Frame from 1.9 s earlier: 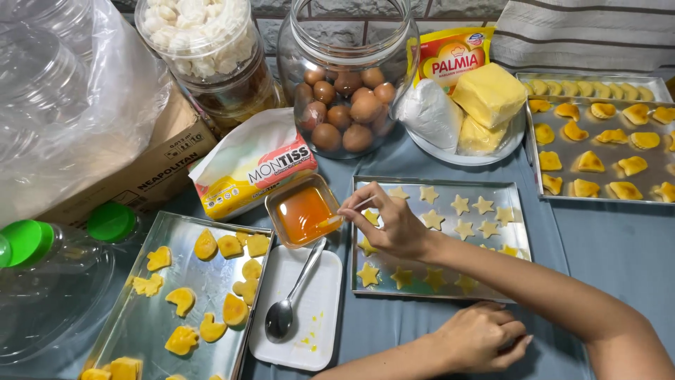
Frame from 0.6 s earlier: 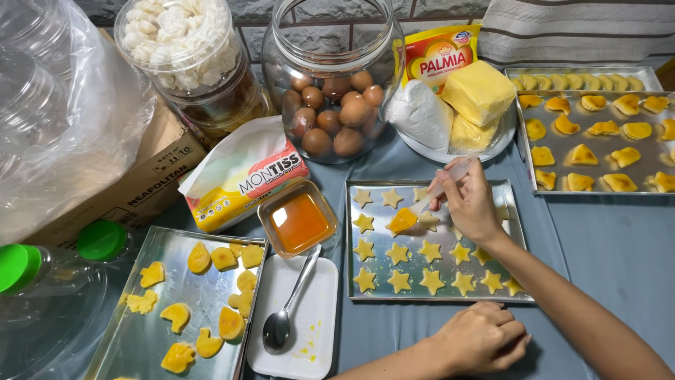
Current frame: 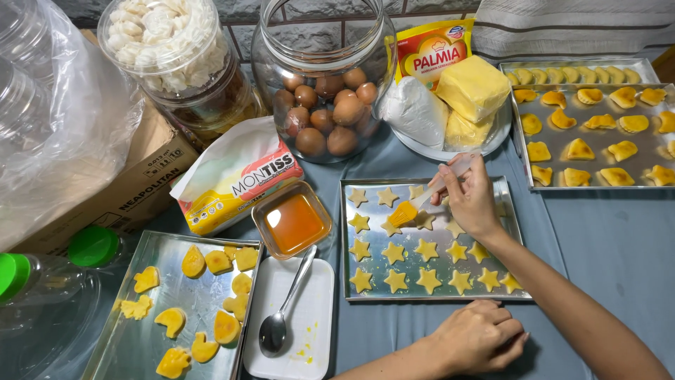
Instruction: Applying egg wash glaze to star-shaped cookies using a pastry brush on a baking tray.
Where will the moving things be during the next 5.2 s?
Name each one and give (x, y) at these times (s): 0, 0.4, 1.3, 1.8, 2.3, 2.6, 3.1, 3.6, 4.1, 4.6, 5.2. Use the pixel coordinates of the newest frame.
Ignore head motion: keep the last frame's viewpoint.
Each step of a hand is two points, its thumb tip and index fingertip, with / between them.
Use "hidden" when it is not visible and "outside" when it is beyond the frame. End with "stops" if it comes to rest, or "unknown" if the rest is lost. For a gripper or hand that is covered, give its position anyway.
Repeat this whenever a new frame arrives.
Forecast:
right hand: (442, 169)/(450, 168) (437, 171)/(444, 170) (434, 175)/(441, 173) (434, 173)/(441, 172) (434, 174)/(441, 173) (431, 174)/(439, 172) (430, 175)/(437, 172) (434, 172)/(441, 169) (445, 168)/(452, 167) (439, 169)/(446, 168) (435, 176)/(443, 174)

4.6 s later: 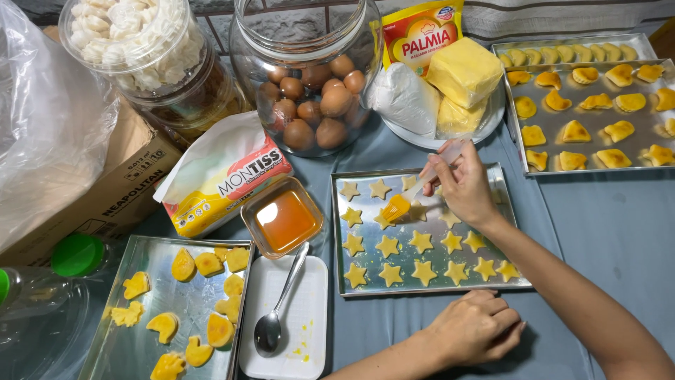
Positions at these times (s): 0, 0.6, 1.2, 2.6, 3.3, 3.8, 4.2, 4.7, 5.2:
pastry brush with clear handle and yellow bristles: (423, 183) (423, 187) (407, 180) (341, 202) (378, 179) (459, 184) (462, 185) (466, 183) (466, 191)
right hand: (431, 159)/(439, 157) (428, 166)/(436, 163) (416, 158)/(424, 154) (347, 197)/(351, 190) (392, 165)/(397, 162) (479, 160)/(483, 160) (483, 163)/(488, 163) (488, 162)/(492, 162) (482, 165)/(485, 165)

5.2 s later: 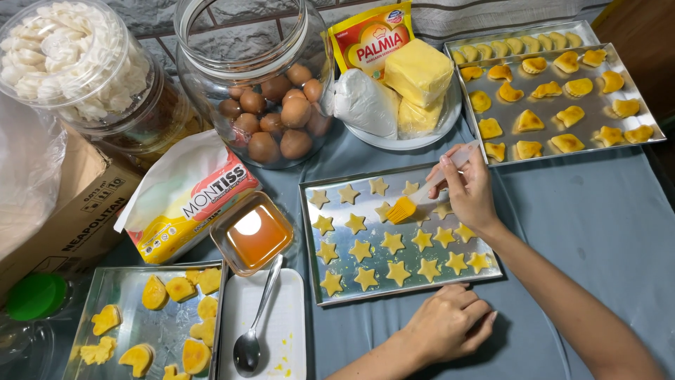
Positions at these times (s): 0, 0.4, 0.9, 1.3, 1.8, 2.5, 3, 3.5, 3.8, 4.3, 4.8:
pastry brush with clear handle and yellow bristles: (430, 187) (428, 186) (430, 180) (430, 184) (434, 184) (426, 186) (436, 177) (425, 184) (424, 183) (424, 185) (319, 202)
right hand: (443, 160)/(446, 160) (446, 160)/(448, 160) (448, 158)/(450, 157) (447, 158)/(448, 159) (449, 159)/(451, 159) (444, 161)/(445, 161) (457, 154)/(458, 155) (440, 164)/(444, 162) (440, 163)/(445, 160) (438, 165)/(440, 162) (333, 195)/(337, 192)

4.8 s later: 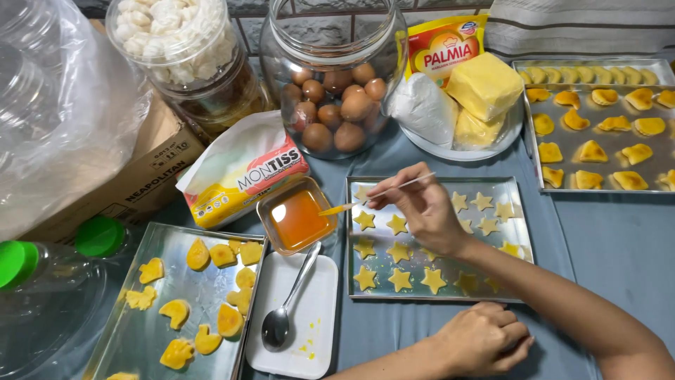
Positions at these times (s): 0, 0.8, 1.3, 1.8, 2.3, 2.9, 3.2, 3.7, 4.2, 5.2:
pastry brush with clear handle and yellow bristles: (376, 195) (396, 187) (473, 191) (471, 194) (471, 194) (474, 195) (471, 198) (479, 194) (485, 189) (468, 198)
right hand: (391, 191)/(395, 189) (418, 174)/(421, 174) (494, 170)/(497, 171) (488, 174)/(491, 174) (490, 174)/(492, 174) (495, 174)/(496, 174) (489, 178)/(490, 177) (498, 173)/(500, 173) (509, 169)/(511, 170) (486, 179)/(488, 178)

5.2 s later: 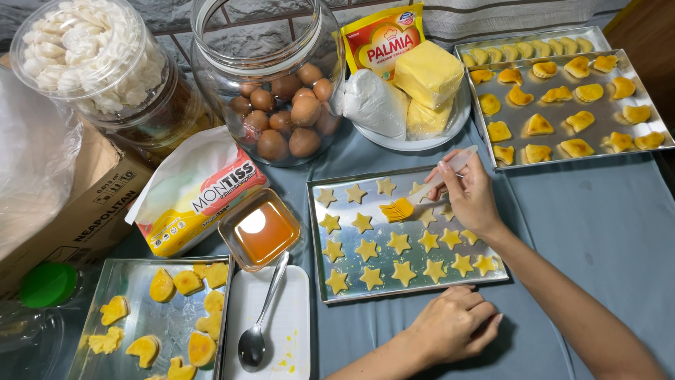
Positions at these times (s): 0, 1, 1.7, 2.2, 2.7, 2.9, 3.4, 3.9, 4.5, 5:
pastry brush with clear handle and yellow bristles: (427, 187) (447, 173) (429, 186) (362, 194) (309, 211) (318, 209) (413, 173) (435, 185) (439, 183) (434, 190)
right hand: (441, 166)/(444, 164) (465, 151)/(466, 153) (445, 163)/(447, 162) (383, 176)/(385, 177) (321, 204)/(325, 201) (326, 201)/(335, 199) (432, 151)/(435, 147) (453, 167)/(456, 164) (458, 166)/(462, 162) (451, 170)/(455, 167)

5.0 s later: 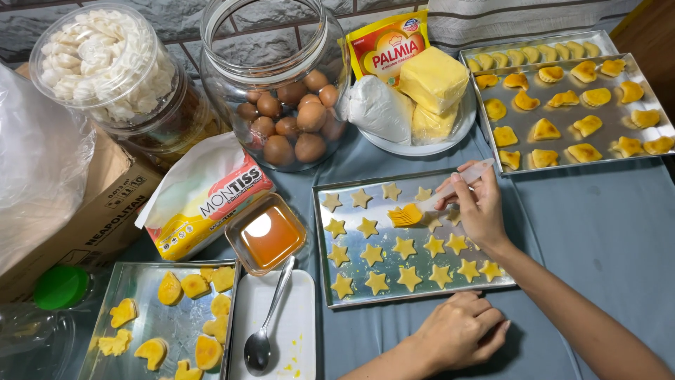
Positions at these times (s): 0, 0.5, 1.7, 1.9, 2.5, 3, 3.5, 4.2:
pastry brush with clear handle and yellow bristles: (438, 196) (436, 192) (459, 186) (471, 185) (441, 184) (303, 230) (326, 216) (479, 193)
right hand: (454, 177)/(459, 174) (452, 178)/(456, 174) (475, 165)/(479, 164) (483, 161)/(487, 160) (461, 159)/(463, 158) (308, 228)/(306, 229) (330, 217)/(338, 211) (497, 172)/(503, 171)

